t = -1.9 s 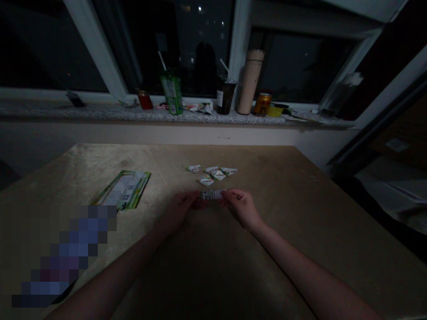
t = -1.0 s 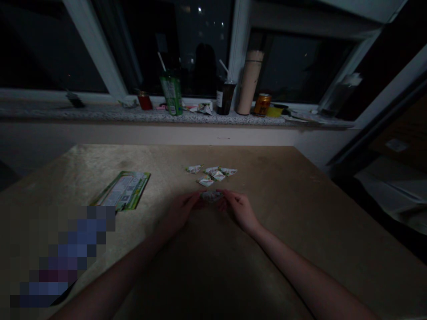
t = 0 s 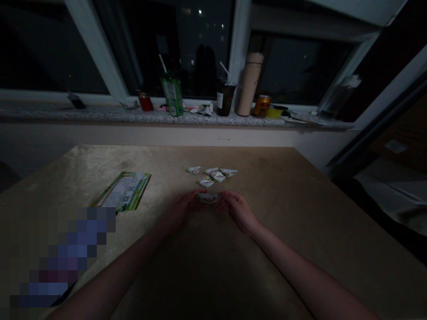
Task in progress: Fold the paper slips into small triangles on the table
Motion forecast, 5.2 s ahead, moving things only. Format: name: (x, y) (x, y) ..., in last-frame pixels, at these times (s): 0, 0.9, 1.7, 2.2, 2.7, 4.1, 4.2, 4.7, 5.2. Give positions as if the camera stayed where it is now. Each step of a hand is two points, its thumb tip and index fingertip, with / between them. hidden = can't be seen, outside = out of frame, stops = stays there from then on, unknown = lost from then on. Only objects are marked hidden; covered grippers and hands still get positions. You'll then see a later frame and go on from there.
folded paper triangle: (209, 197) (209, 199) (210, 199) (207, 196) (202, 191) (192, 178) stops
left hand: (198, 192)/(207, 191) (199, 192)/(207, 194) (198, 192)/(207, 195) (197, 191)/(203, 194) (184, 187)/(194, 188) (181, 183)/(184, 177) (182, 183)/(185, 178) stops
right hand: (222, 194)/(219, 199) (220, 194)/(216, 202) (223, 192)/(220, 201) (220, 192)/(220, 198) (214, 190)/(214, 196) (202, 174)/(203, 176) stops

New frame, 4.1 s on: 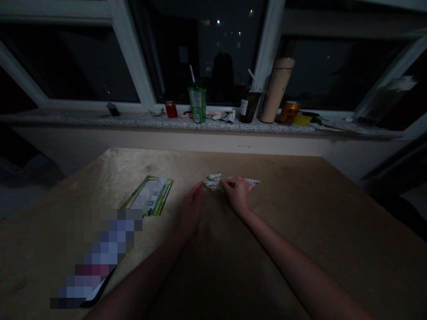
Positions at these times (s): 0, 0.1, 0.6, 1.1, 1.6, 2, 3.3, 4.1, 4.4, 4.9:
printed green and white paper slip: hidden hidden hidden hidden hidden hidden (158, 195) (171, 198) (184, 203) (203, 212)
left hand: (203, 189)/(205, 183) (203, 189)/(206, 184) (204, 190)/(208, 185) (204, 191)/(207, 185) (200, 190)/(204, 185) (196, 197)/(199, 194) (152, 201)/(152, 190) (166, 201)/(167, 190) (183, 211)/(187, 199) (201, 227)/(203, 210)
right hand: (223, 180)/(223, 183) (224, 180)/(223, 183) (224, 181)/(223, 183) (223, 182)/(223, 183) (223, 182)/(222, 184) (218, 184)/(218, 186) (158, 220)/(157, 203) (173, 221)/(168, 206) (190, 226)/(182, 215) (213, 235)/(203, 225)

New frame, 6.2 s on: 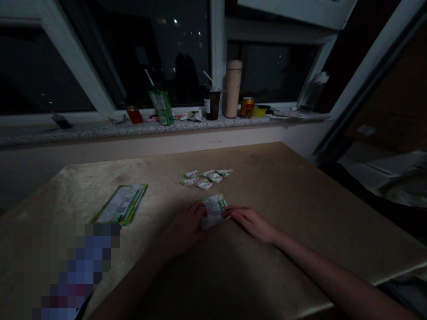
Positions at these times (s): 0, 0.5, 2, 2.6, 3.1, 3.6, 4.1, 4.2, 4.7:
left hand: (212, 229)/(209, 215) (209, 224)/(210, 217) (228, 241)/(219, 210) (229, 242)/(224, 213) stops
right hand: (232, 214)/(221, 219) (225, 216)/(224, 223) (221, 201)/(219, 205) (223, 203)/(214, 200) (224, 202)/(215, 201) (221, 204)/(214, 206) (218, 203)/(215, 203) stops

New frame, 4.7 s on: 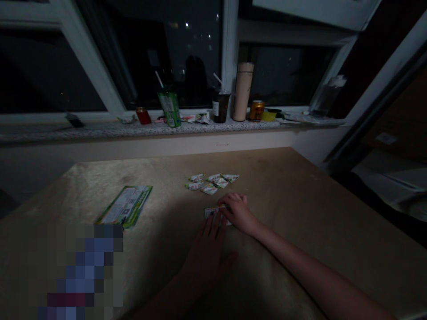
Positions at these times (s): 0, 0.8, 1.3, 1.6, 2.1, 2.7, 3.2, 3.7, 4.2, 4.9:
left hand: (236, 254)/(227, 220) (236, 254)/(228, 221) (236, 254)/(231, 223) (237, 257)/(229, 222) (230, 259)/(226, 223) (224, 267)/(221, 229) (223, 262)/(221, 227) (214, 265)/(219, 226) unknown
right hand: (222, 208)/(219, 206) (235, 211)/(231, 206) (234, 222)/(220, 213) (237, 246)/(224, 228) (238, 247)/(226, 230) (233, 241)/(226, 234) (230, 245)/(220, 229) (228, 249)/(219, 228) (230, 244)/(222, 228) (235, 236)/(226, 229)

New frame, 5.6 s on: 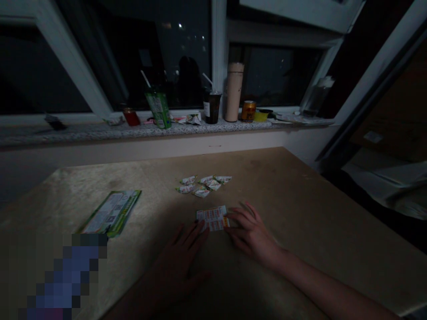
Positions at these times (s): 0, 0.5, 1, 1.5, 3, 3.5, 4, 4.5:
printed green and white paper slip: (212, 219) (213, 218) (212, 217) (212, 218) (211, 229) stops
right hand: (232, 235)/(223, 232) (235, 234)/(227, 232) (226, 249)/(215, 230) (226, 249)/(214, 231) (227, 241)/(216, 230) (224, 247)/(216, 232) (223, 240)/(217, 236) (222, 242)/(219, 235)

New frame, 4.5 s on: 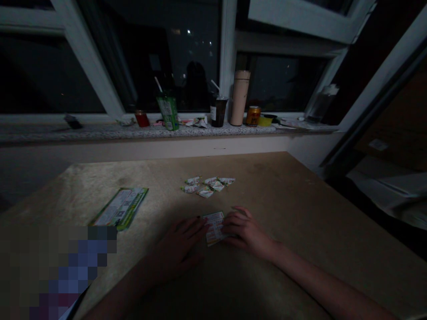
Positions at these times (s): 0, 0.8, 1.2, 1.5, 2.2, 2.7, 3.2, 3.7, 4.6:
printed green and white paper slip: (214, 228) (212, 221) stops
left hand: (203, 256)/(211, 229) (202, 258)/(207, 231) (209, 264)/(216, 227) (210, 266)/(214, 226) (211, 265)/(214, 225) (212, 265)/(215, 226) (211, 266)/(215, 225) (213, 270)/(216, 225) (213, 272)/(217, 228)
right hand: (224, 241)/(221, 235) (217, 212)/(220, 215) (217, 213)/(220, 215) (216, 212)/(220, 216) (216, 212)/(220, 217) (216, 212)/(219, 216) (216, 212)/(219, 216) (217, 216)/(213, 208) (225, 240)/(215, 229)

